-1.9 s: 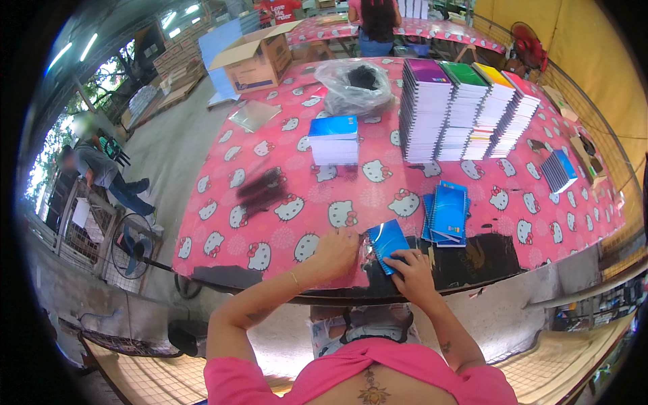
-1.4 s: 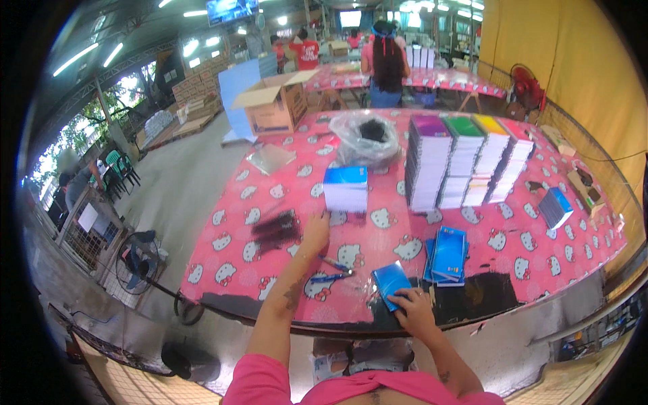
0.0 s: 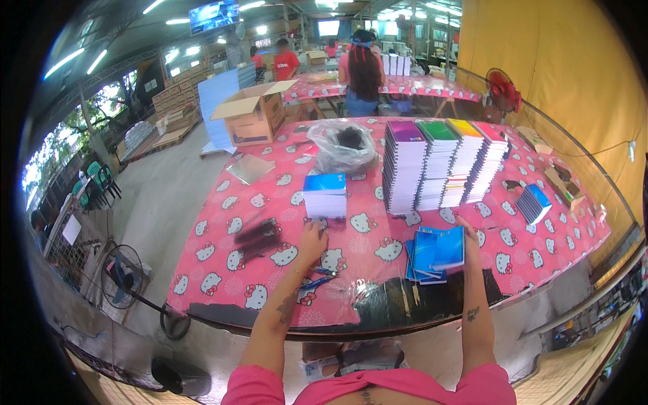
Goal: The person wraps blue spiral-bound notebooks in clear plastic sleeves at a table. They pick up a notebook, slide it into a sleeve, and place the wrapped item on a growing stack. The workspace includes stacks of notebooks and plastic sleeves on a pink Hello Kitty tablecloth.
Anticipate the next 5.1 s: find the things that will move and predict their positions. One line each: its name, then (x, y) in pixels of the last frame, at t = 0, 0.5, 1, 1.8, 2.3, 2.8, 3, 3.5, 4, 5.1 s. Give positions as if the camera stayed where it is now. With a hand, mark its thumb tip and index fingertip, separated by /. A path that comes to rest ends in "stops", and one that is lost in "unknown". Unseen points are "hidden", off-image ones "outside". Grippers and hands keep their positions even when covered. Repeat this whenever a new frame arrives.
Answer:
blue spiral notebook: (325, 183) (318, 182) (381, 271) (368, 290) (363, 291) (364, 291) (363, 293) (363, 296) (364, 299) (364, 305)
black spiral binding coil: hidden hidden hidden hidden (324, 286) (324, 283) (326, 281) (337, 288) (348, 287) (351, 298)
left hand: (326, 231)/(321, 223) (313, 197)/(315, 189) (357, 272)/(364, 257) (266, 246)/(263, 240) (331, 286)/(331, 278) (333, 284)/(332, 278) (334, 288)/(333, 279) (342, 294)/(342, 283) (354, 305)/(344, 280) (351, 308)/(346, 296)
right hand: (460, 232)/(458, 221) (444, 239)/(454, 224) (391, 280)/(397, 255) (373, 297)/(374, 288) (369, 297)/(368, 287) (369, 297)/(368, 288) (369, 298)/(368, 289) (369, 302)/(367, 294) (367, 303)/(367, 295) (368, 308)/(366, 300)

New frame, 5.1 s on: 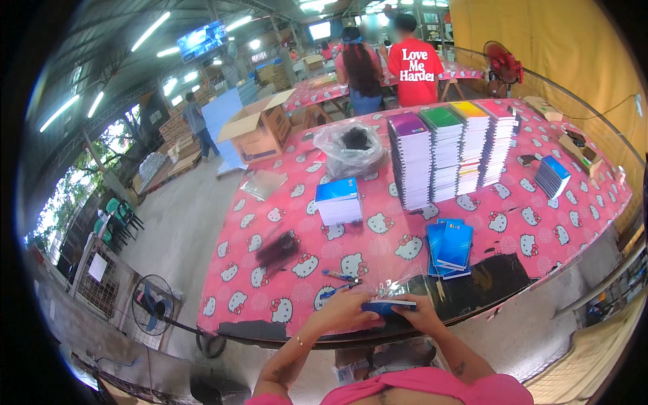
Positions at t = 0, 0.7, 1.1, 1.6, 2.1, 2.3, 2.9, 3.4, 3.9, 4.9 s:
black spiral binding coil: (375, 301) (373, 296) (380, 294) (381, 295) (383, 295) (382, 296) (385, 296) (386, 295) (388, 286) (387, 295)
left hand: (375, 311)/(370, 299) (366, 300)/(364, 292) (375, 302)/(367, 278) (373, 301)/(372, 291) (372, 302)/(370, 292) (374, 299)/(372, 291) (379, 300)/(377, 290) (380, 300)/(376, 293) (391, 322)/(377, 293) (399, 317)/(390, 291)

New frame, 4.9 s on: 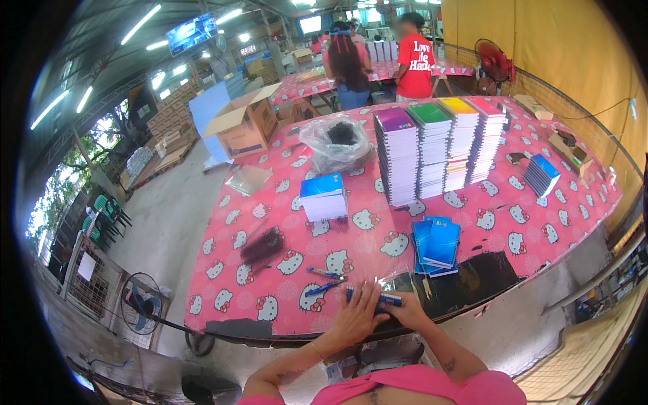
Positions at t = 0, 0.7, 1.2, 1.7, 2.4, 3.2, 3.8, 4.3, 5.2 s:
blue spiral notebook: (377, 299) (366, 295) (376, 295) (386, 296) (389, 295) (391, 294) (388, 290) stops
blue-handled pliers: (326, 280) (326, 280) (326, 280) (326, 280) (326, 280) (326, 280) (329, 287) (354, 307) (351, 307)
black spiral binding coil: (375, 293) (366, 288) (377, 291) (387, 291) (389, 290) (391, 290) hidden hidden hidden
left hand: (386, 315)/(378, 289) (391, 321)/(380, 289) (381, 295)/(383, 284) (385, 298)/(383, 290) (381, 298)/(383, 287) (384, 300)/(386, 289) (333, 292)/(329, 271) (351, 293)/(359, 302) (347, 291)/(354, 301)
right hand: (381, 305)/(377, 295) (378, 302)/(373, 289) (378, 302)/(376, 288) (398, 293)/(398, 290) (395, 294)/(397, 286) (394, 297)/(394, 287) (398, 315)/(389, 303) stops

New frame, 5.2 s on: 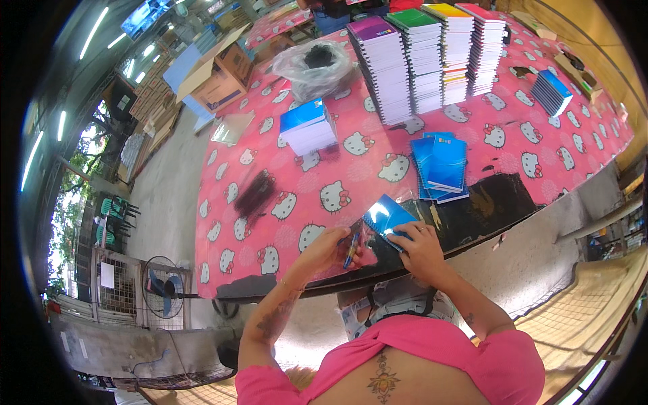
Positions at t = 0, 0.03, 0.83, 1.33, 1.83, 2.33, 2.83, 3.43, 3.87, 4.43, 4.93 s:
blue spiral notebook: (391, 222) (391, 222) (392, 220) (434, 164) (441, 163) stops
blue spiral notebook: (303, 115) (303, 115) (303, 115) (303, 115) (303, 115) (304, 114) (306, 116) (305, 114) (306, 113) (396, 216) (399, 227)
blue-handled pliers: (353, 246) (352, 246) (317, 229) stops
left hand: (346, 229)/(357, 238) (347, 230)/(355, 237) (314, 167)/(311, 158) (318, 177)/(314, 166) (297, 132)/(296, 125) (303, 132)/(302, 124) (310, 128)/(309, 125) (303, 123)/(303, 121) (300, 122)/(298, 119) (373, 214)/(381, 192) (377, 237)/(375, 214)
right hand: (403, 250)/(391, 238) (403, 250)/(390, 238) (405, 247)/(393, 233) (435, 193)/(438, 171) (390, 241)/(389, 225) (391, 243)/(387, 232) (391, 245)/(388, 234) (389, 246)/(386, 234) (388, 246)/(384, 233) (400, 224)/(417, 194) (399, 230)/(403, 219)

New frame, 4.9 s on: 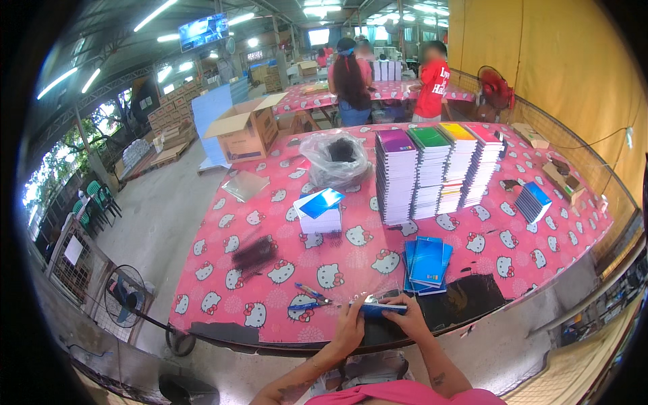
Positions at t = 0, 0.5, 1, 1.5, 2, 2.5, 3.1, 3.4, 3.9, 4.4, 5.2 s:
black spiral binding coil: hidden hidden hidden hidden hidden (309, 287) (332, 305) (335, 302) (339, 302) (345, 303) (352, 304)
left hand: (361, 316)/(364, 296) (274, 271)/(271, 265) (273, 264)/(270, 259) (272, 262)/(268, 261) (272, 265)/(269, 262) (306, 281)/(306, 274) (337, 307)/(337, 301) (339, 303)/(339, 299) (342, 304)/(342, 297) (345, 306)/(346, 301) (353, 309)/(350, 302)
right hand: (383, 313)/(387, 304) (382, 315)/(380, 305) (382, 315)/(380, 305) (382, 315)/(380, 306) (381, 315)/(378, 305) stops

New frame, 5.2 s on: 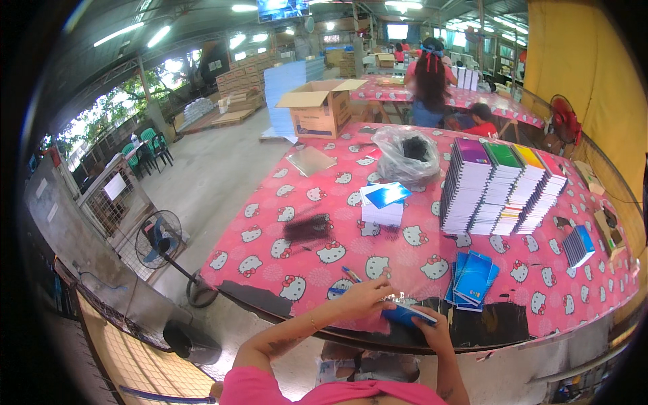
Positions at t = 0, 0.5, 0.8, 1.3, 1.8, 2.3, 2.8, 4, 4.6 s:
blue spiral notebook: (408, 315) (408, 312) (406, 315) (403, 317) (385, 309) (385, 309) (383, 309) (403, 315) (404, 321)
black spiral binding coil: (393, 301) (395, 295) (393, 299) (387, 305) (378, 304) (377, 303) (380, 303) (397, 302) (400, 310)
left hand: (392, 306)/(391, 298) (395, 301)/(393, 292) (392, 307)/(390, 298) (384, 309)/(384, 301) (378, 311)/(381, 299) (378, 307)/(379, 299) (375, 308)/(378, 300) (391, 324)/(390, 295) (399, 337)/(394, 302)
right hand: (412, 320)/(412, 310) (414, 315)/(414, 305) (413, 318)/(412, 308) (408, 320)/(407, 311) (389, 316)/(390, 302) (390, 312)/(389, 303) (385, 310)/(389, 304) (407, 320)/(406, 308) (403, 322)/(402, 309)

